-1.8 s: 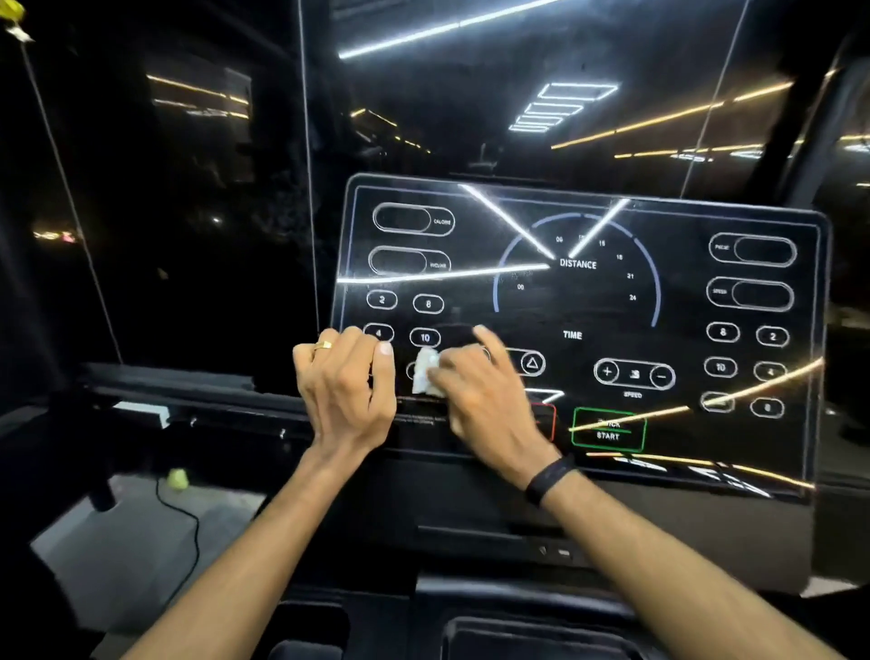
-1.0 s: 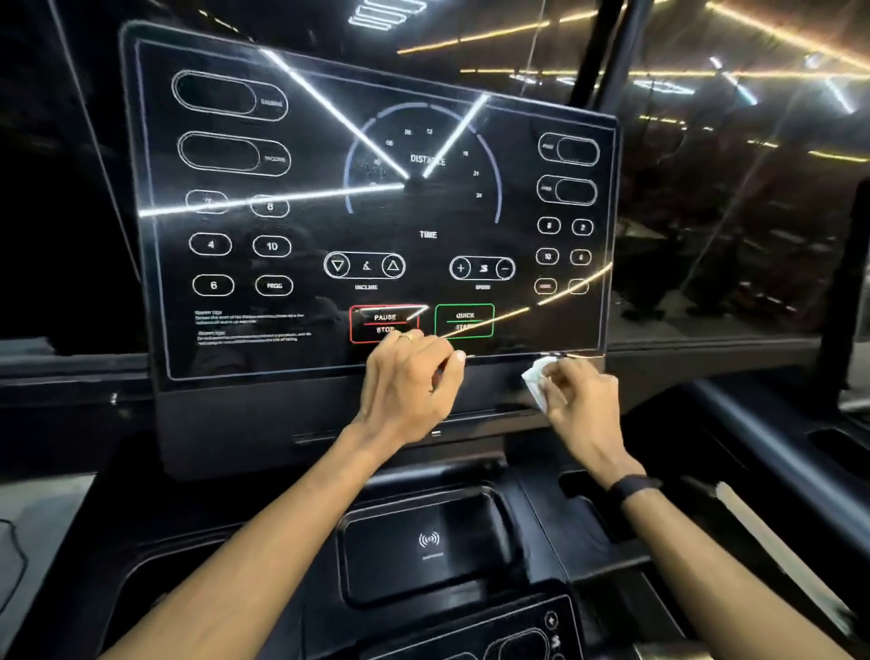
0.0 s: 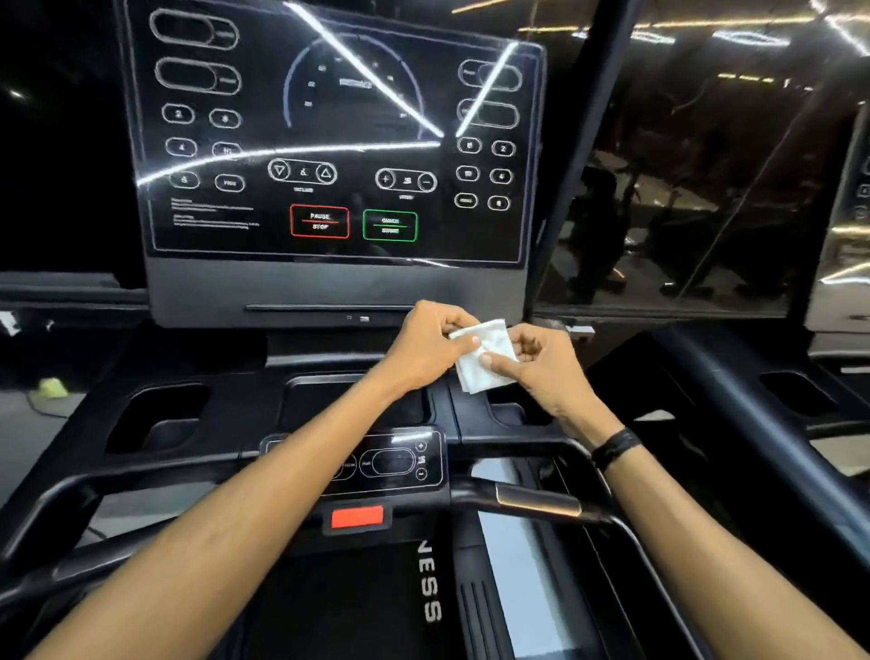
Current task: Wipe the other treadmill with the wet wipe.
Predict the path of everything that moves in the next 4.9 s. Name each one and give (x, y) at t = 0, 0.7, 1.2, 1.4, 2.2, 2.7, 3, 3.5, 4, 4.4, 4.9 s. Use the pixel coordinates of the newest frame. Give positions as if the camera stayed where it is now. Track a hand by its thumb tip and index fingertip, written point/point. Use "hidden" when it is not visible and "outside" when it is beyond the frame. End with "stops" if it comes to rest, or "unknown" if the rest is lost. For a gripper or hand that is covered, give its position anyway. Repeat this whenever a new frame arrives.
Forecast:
white folded wet wipe: (484, 355) outside hidden hidden hidden hidden outside outside outside outside outside
left hand: (470, 344)/(478, 339) outside unknown
right hand: (480, 362)/(491, 349) outside unknown

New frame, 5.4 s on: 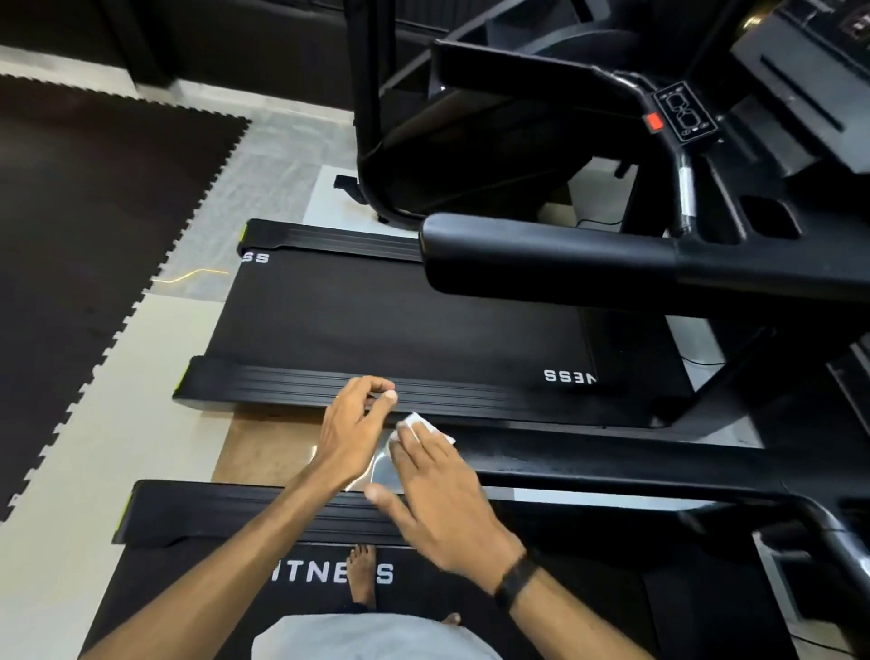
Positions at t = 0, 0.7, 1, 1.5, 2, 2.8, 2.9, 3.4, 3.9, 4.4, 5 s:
white folded wet wipe: (420, 427) (483, 431) hidden hidden hidden (559, 445) (546, 430) (581, 439) (553, 437) hidden hidden
left hand: (393, 395)/(400, 392) (395, 367)/(418, 376) (392, 351)/(418, 366) (396, 351)/(420, 368) (436, 352)/(451, 374) (465, 373)/(464, 393) (473, 377)/(465, 398) (469, 377)/(455, 403) (463, 367)/(461, 388) (457, 360)/(457, 374) (459, 358)/(457, 376)
right hand: (375, 483)/(395, 442) (465, 441)/(480, 426) (390, 404)/(407, 440) (411, 393)/(440, 439) (438, 417)/(467, 422) (522, 465)/(546, 420) (509, 424)/(543, 417) (548, 438)/(573, 428) (520, 442)/(537, 425) (491, 418)/(486, 422) (505, 406)/(506, 424)

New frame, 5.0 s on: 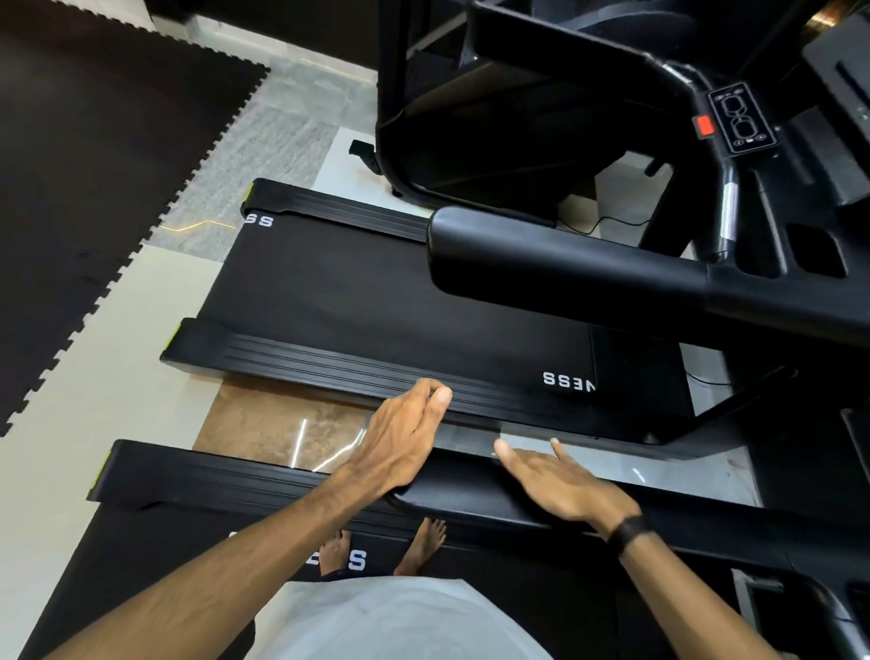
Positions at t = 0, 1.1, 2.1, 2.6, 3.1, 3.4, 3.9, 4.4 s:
white folded wet wipe: hidden (604, 502) (597, 498) (615, 512) (620, 508) (528, 490) (531, 480) (564, 478)
left hand: (449, 390)/(447, 400) (472, 437)/(460, 440) (544, 452)/(504, 437) (522, 439)/(482, 431) (529, 450)/(480, 434) (526, 458)/(471, 422) (523, 465)/(471, 417) (526, 464)/(474, 410)
right hand: (496, 444)/(495, 451) (518, 480)/(561, 462) (579, 508)/(593, 480) (611, 543)/(607, 481) (617, 524)/(603, 475) (512, 535)/(519, 464) (513, 512)/(526, 468) (543, 490)/(563, 472)

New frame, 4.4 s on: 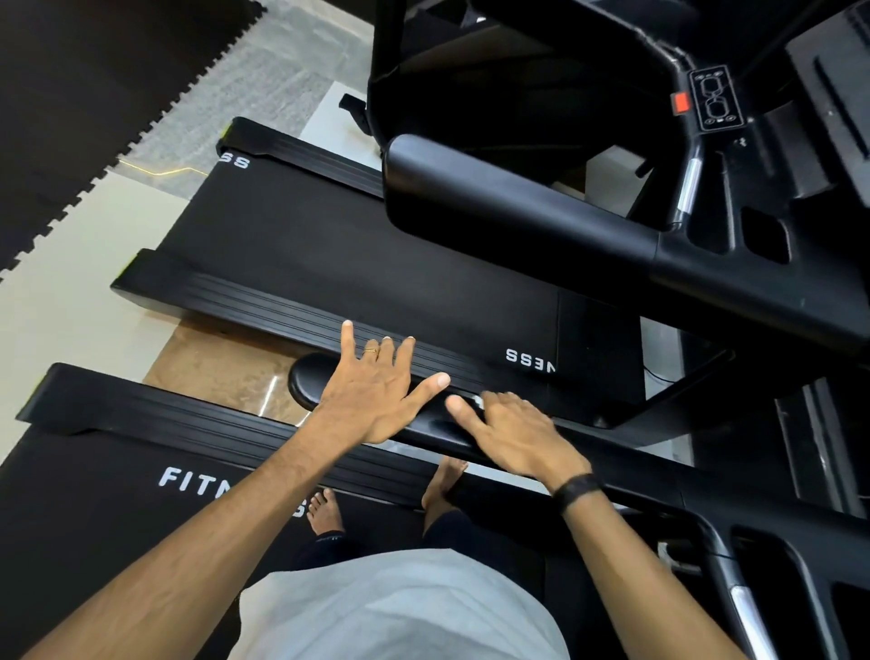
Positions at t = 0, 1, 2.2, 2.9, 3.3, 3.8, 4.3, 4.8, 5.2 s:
white folded wet wipe: (480, 401) hidden (508, 416) (562, 454) (526, 424) (494, 411) (467, 400) (440, 389) (505, 411)
left hand: (442, 379)/(404, 334) (438, 367)/(404, 331) (526, 374)/(488, 350) (518, 372)/(484, 354) (519, 378)/(483, 354) (519, 360)/(480, 350) (516, 344)/(493, 351) (409, 270)/(434, 298) (408, 280)/(430, 304)
right hand: (452, 402)/(485, 403) (482, 365)/(490, 388) (490, 435)/(504, 398) (540, 498)/(564, 433) (507, 474)/(526, 415) (490, 386)/(479, 402) (494, 378)/(490, 410) (418, 395)/(447, 394) (481, 431)/(506, 399)

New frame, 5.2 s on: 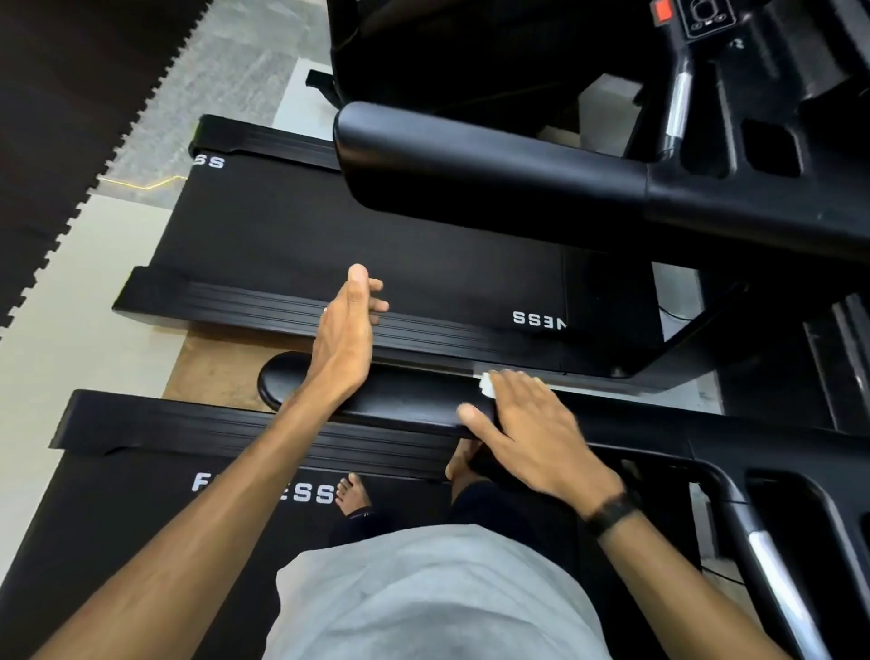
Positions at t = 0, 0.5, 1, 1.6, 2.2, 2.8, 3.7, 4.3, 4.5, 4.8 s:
white folded wet wipe: (488, 385) (564, 400) (680, 438) (646, 410) (611, 404) (574, 397) (576, 384) (597, 394) (608, 398) (627, 405)
left hand: (355, 264)/(394, 285) (447, 336)/(441, 341) (577, 367)/(551, 374) (571, 360)/(527, 364) (568, 370)/(524, 370) (551, 364)/(519, 366) (556, 362)/(525, 362) (552, 360)/(527, 367) (559, 361)/(531, 370) (552, 360)/(527, 368)
right hand: (461, 410)/(493, 371) (549, 423)/(563, 397) (659, 485)/(660, 415) (629, 429)/(640, 409) (582, 364)/(571, 389) (590, 378)/(564, 402) (583, 352)/(562, 383) (621, 358)/(588, 396) (606, 362)/(608, 408) (640, 383)/(606, 402)

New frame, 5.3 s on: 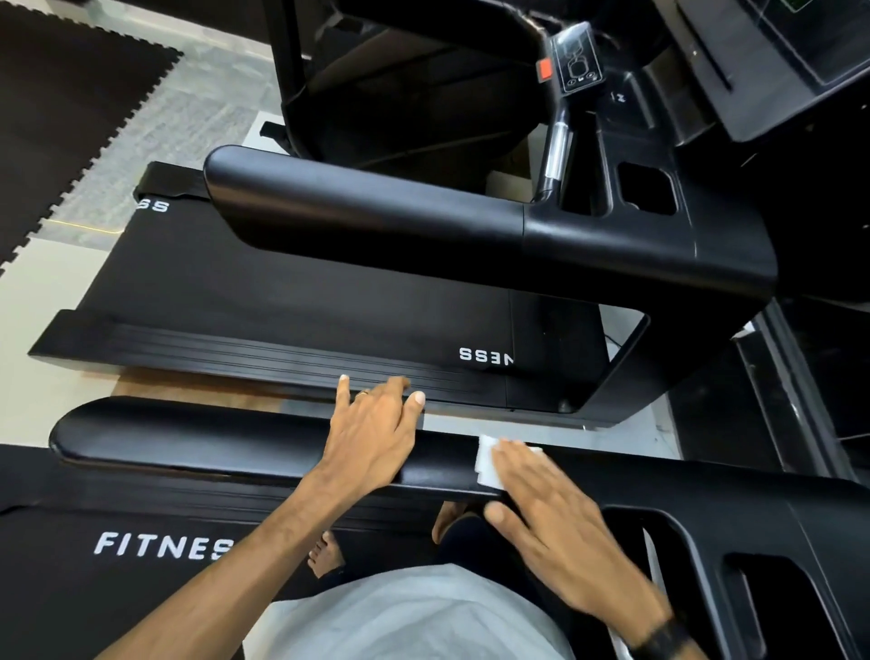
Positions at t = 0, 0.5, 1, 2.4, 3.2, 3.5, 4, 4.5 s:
white folded wet wipe: (492, 461) (596, 474) (637, 481) (570, 444) (575, 443) (667, 455) (714, 476) (715, 465)
left hand: (417, 390)/(409, 385) (509, 400)/(494, 398) (527, 398)/(505, 405) (519, 397)/(496, 404) (540, 406)/(515, 400) (588, 427)/(564, 419) (600, 442)/(577, 429) (600, 440)/(572, 429)
right hand: (505, 505)/(498, 442) (574, 522)/(598, 460) (620, 507)/(633, 458) (578, 423)/(573, 455) (567, 468)/(575, 441) (645, 456)/(656, 443) (665, 496)/(698, 471) (681, 469)/(714, 456)

